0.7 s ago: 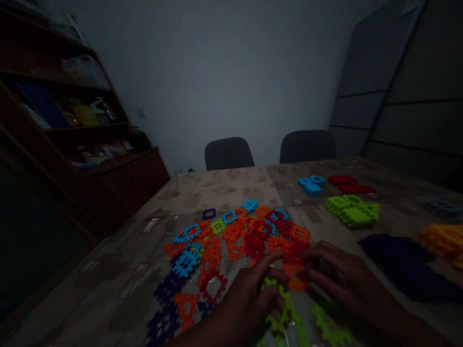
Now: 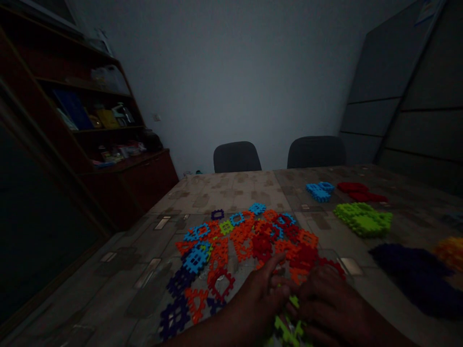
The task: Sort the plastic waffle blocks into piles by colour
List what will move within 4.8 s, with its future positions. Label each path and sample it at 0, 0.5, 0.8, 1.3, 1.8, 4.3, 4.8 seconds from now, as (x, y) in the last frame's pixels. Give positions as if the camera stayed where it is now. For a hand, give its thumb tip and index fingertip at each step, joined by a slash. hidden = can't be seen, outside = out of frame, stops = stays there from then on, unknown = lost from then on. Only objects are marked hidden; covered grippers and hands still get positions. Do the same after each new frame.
green waffle block with round hole: (289, 305) (294, 327) (296, 334) (295, 331) (293, 332) hidden hidden
left hand: (300, 288)/(292, 259) (273, 260)/(270, 233) (268, 253)/(268, 229) (268, 254)/(269, 232) (266, 254)/(269, 235) unknown
right hand: (303, 316)/(297, 319) (301, 333)/(308, 343) (286, 331)/(286, 319) (294, 327)/(273, 303) (292, 326)/(272, 301) unknown

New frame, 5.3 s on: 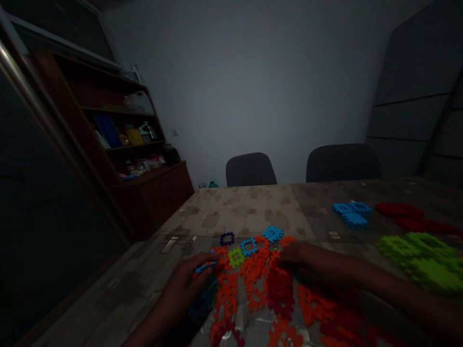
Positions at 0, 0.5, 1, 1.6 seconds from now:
green four-window waffle block: (236, 256) (240, 257) (236, 252) outside
left hand: (214, 264)/(221, 259) (234, 270)/(242, 247) (233, 263)/(237, 232) outside/(326, 324)
right hand: (297, 270)/(288, 280) (285, 249)/(279, 256) (278, 245)/(274, 250) (283, 269)/(281, 262)

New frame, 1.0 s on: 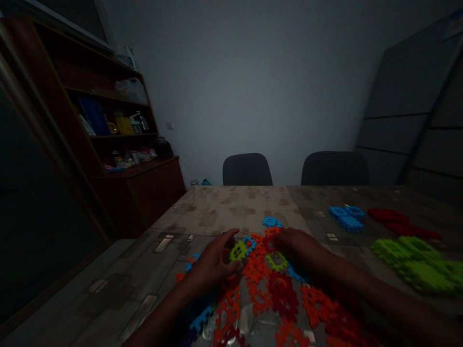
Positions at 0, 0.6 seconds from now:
green four-window waffle block: (238, 253) outside
left hand: (235, 263)/(239, 232) outside/(337, 326)
right hand: (279, 247)/(275, 251) (283, 271)/(281, 264)

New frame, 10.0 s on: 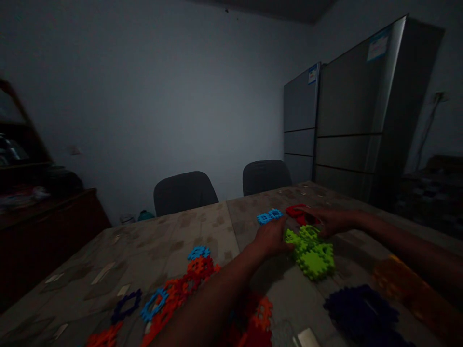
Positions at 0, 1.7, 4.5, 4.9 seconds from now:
left hand: (296, 240)/(288, 221) (288, 250)/(286, 243) outside outside
right hand: (318, 236)/(292, 210) (300, 227)/(297, 219) outside outside

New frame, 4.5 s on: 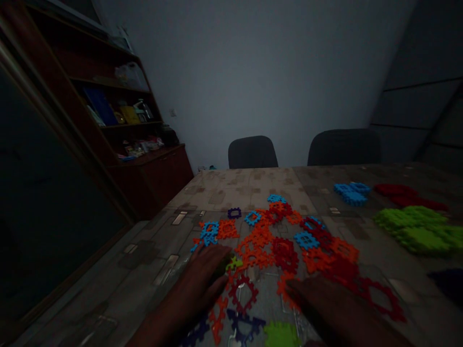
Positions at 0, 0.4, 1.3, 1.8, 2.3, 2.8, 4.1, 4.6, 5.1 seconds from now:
solid green waffle block: (281, 335) (281, 335) hidden hidden (321, 277) (422, 233) (418, 236) (418, 236) hidden
green triangular waffle block: (233, 263) (239, 265) (225, 264) (256, 250) (425, 212) hidden hidden hidden hidden
left hand: (222, 278)/(230, 253) (232, 286)/(239, 269) unknown
right hand: (294, 344)/(279, 293) (284, 332)/(267, 302) (239, 272)/(226, 253) (270, 249)/(252, 230) (436, 208)/(408, 188) outside/(431, 201) unknown

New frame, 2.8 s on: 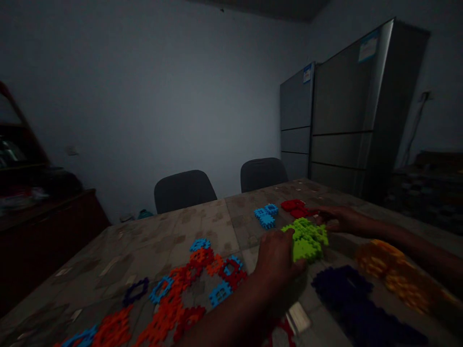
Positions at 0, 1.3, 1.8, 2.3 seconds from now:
left hand: (303, 265)/(294, 233) (294, 282)/(297, 257) (295, 274)/(298, 254) (270, 285)/(275, 261)

